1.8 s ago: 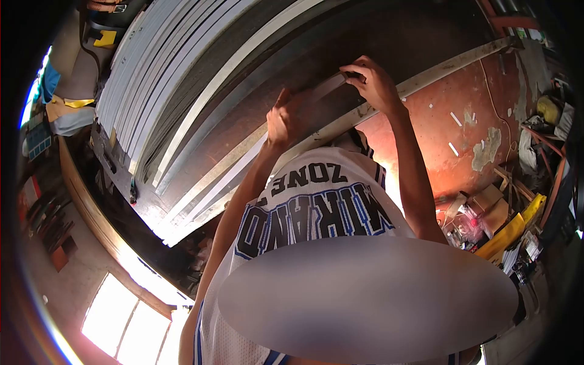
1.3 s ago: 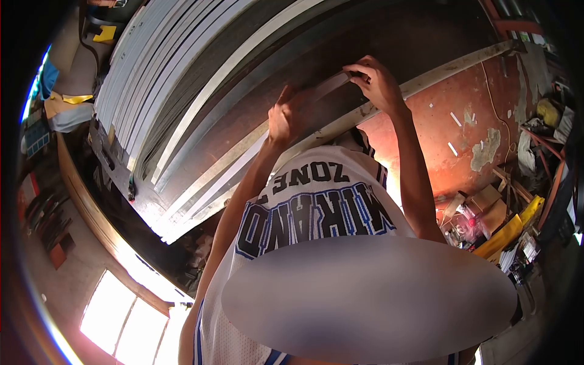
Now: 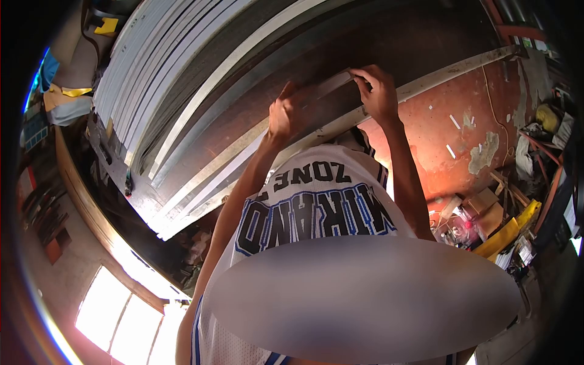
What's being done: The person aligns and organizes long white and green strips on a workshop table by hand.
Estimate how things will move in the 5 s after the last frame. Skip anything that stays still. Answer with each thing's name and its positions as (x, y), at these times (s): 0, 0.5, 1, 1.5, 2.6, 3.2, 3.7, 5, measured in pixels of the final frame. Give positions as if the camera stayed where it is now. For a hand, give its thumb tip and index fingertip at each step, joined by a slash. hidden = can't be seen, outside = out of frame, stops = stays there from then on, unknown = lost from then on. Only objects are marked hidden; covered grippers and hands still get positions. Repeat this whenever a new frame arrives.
long white strip: (243, 157) (243, 156) (243, 156) (242, 157) (232, 164) (229, 161) (229, 159) (232, 155)
left hand: (313, 102)/(313, 87) (313, 101)/(313, 87) (314, 102)/(314, 86) (314, 102)/(314, 86) (289, 117)/(288, 101) (279, 123)/(277, 108) stops
right hand: (355, 77)/(351, 70) (360, 78)/(356, 70) (351, 83)/(346, 77) (350, 84)/(344, 76) (342, 85)/(334, 74) (345, 83)/(339, 74) (337, 86)/(330, 78) (316, 96)/(310, 89)

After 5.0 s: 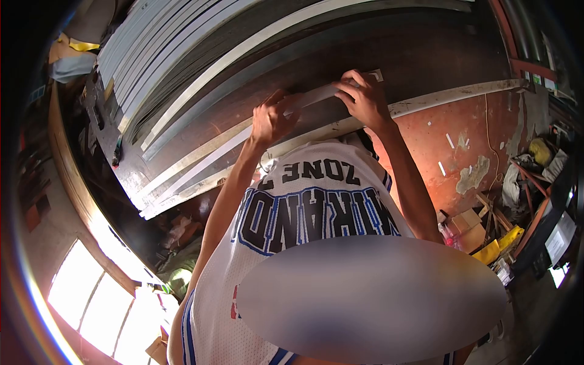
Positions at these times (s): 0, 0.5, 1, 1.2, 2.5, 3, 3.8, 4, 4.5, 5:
long white strip: (242, 137) (242, 136) (245, 134) (245, 133) (294, 103) (293, 102) (295, 100) stops
right hand: (338, 94)/(334, 85) (333, 96)/(329, 87) (310, 118)/(309, 94) (323, 112)/(324, 83) (352, 90)/(348, 80) (349, 89)/(346, 80) (338, 93)/(335, 84) (333, 94)/(331, 86) (328, 96)/(326, 88) (321, 99)/(319, 92)

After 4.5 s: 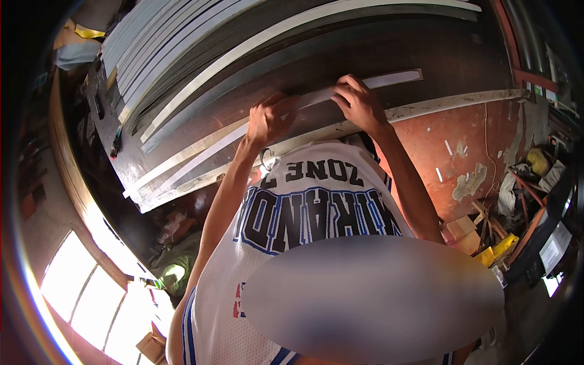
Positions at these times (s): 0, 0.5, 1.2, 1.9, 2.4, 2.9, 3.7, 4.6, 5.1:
long white strip: (304, 99) (303, 100) (299, 102) (322, 95) (324, 94) (321, 95) (319, 96) (315, 98) (311, 100)
long beige strip: (242, 123) (242, 124) (245, 121) (268, 113) (305, 95) stops
left hand: (293, 111)/(298, 98) (295, 111)/(298, 97) (295, 107)/(301, 98) (323, 104)/(328, 91) (294, 112)/(298, 96) (295, 112)/(298, 96) (293, 112)/(298, 97) (294, 111)/(300, 98) (296, 110)/(303, 99)
right hand: (334, 97)/(333, 89) (327, 100)/(325, 93) (305, 127)/(301, 100) (347, 99)/(344, 84) (374, 86)/(370, 77) (359, 90)/(357, 82) (348, 94)/(346, 84) (331, 100)/(330, 92) (324, 103)/(321, 97)

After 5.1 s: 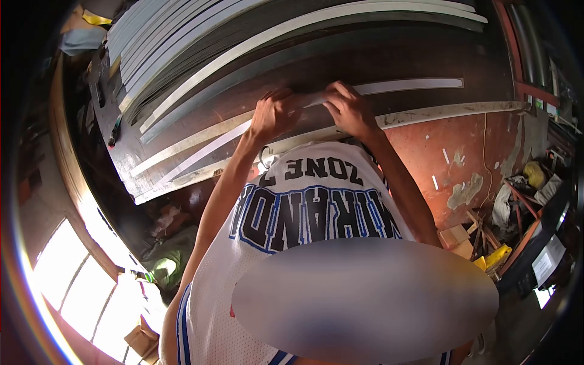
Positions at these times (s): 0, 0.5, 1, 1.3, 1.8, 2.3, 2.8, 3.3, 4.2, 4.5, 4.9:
long white strip: (314, 99) (317, 97) (332, 94) (334, 92) (332, 92) (332, 93) (329, 92) (322, 94) (313, 96) (347, 90) (350, 89)
long beige strip: (306, 97) (309, 95) (323, 93) (321, 91) (320, 91) (319, 91) (316, 91) (312, 92) (308, 93) (346, 88) (341, 88)
left hand: (298, 108)/(306, 98) (297, 107)/(303, 99) (317, 103)/(317, 92) (314, 108)/(318, 93) (291, 109)/(296, 97) stops
right hand: (326, 104)/(324, 97) (325, 121)/(324, 96) (397, 88)/(400, 70) (362, 93)/(361, 84) (359, 93)/(357, 82) (356, 93)/(355, 84) (347, 94)/(346, 86) (337, 98)/(336, 88) (323, 99)/(324, 93) (303, 123)/(301, 96) (375, 99)/(384, 73)

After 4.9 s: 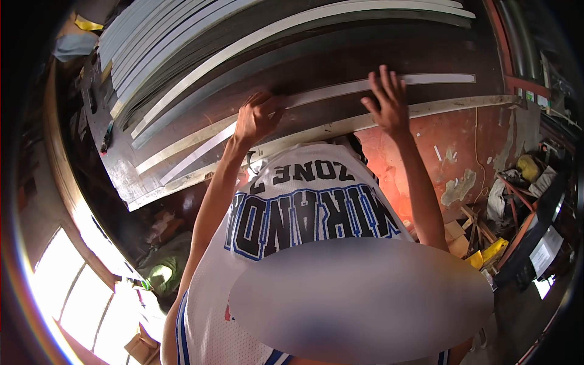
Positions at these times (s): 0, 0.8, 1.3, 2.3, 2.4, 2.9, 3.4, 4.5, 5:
long white strip: (338, 89) (331, 94) (325, 95) (325, 95) (324, 95) (317, 97) (316, 97) (340, 90) (334, 91)
long beige strip: (328, 89) (320, 92) (314, 94) (314, 94) (313, 94) (309, 95) (309, 95) (338, 88) (330, 89)
left hand: (281, 110)/(285, 100) (270, 117)/(274, 104) (269, 119)/(273, 108) (268, 117)/(271, 107) stops
right hand: (362, 99)/(371, 72) (346, 96)/(342, 87) (336, 100)/(336, 88) (335, 97)/(335, 88) (335, 97)/(334, 88) (325, 98)/(324, 90) (323, 100)/(322, 92) (300, 106)/(298, 96) (286, 125)/(280, 105)

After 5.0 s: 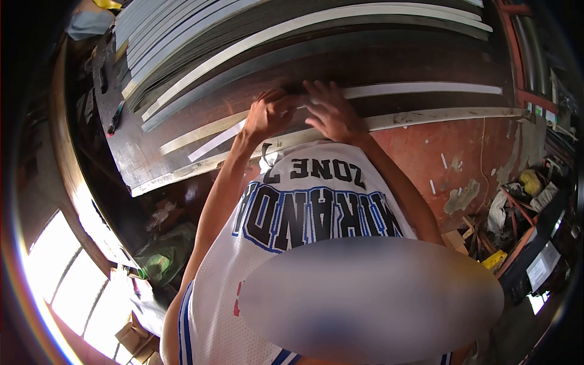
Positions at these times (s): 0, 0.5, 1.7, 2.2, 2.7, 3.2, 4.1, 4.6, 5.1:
long white strip: (358, 91) (370, 90) (392, 91) (393, 91) (385, 91) (385, 90) (381, 88) (377, 87) (383, 87)
long beige strip: (354, 89) (364, 88) (390, 89) (389, 89) (380, 88) (379, 87) (373, 86) stops
left hand: (291, 107)/(297, 99) (291, 108)/(294, 100) (286, 114)/(291, 100) (283, 112)/(288, 102) (286, 112)/(290, 100) (285, 110)/(289, 98) (284, 108)/(289, 96) (288, 108)/(292, 95) (263, 113)/(268, 100)
right hand: (307, 120)/(303, 100) (389, 104)/(400, 79) (353, 101)/(352, 93) (351, 99)/(349, 90) (338, 100)/(336, 91) (335, 98)/(333, 89) (321, 99)/(319, 90) (304, 106)/(304, 98) (321, 98)/(319, 91)

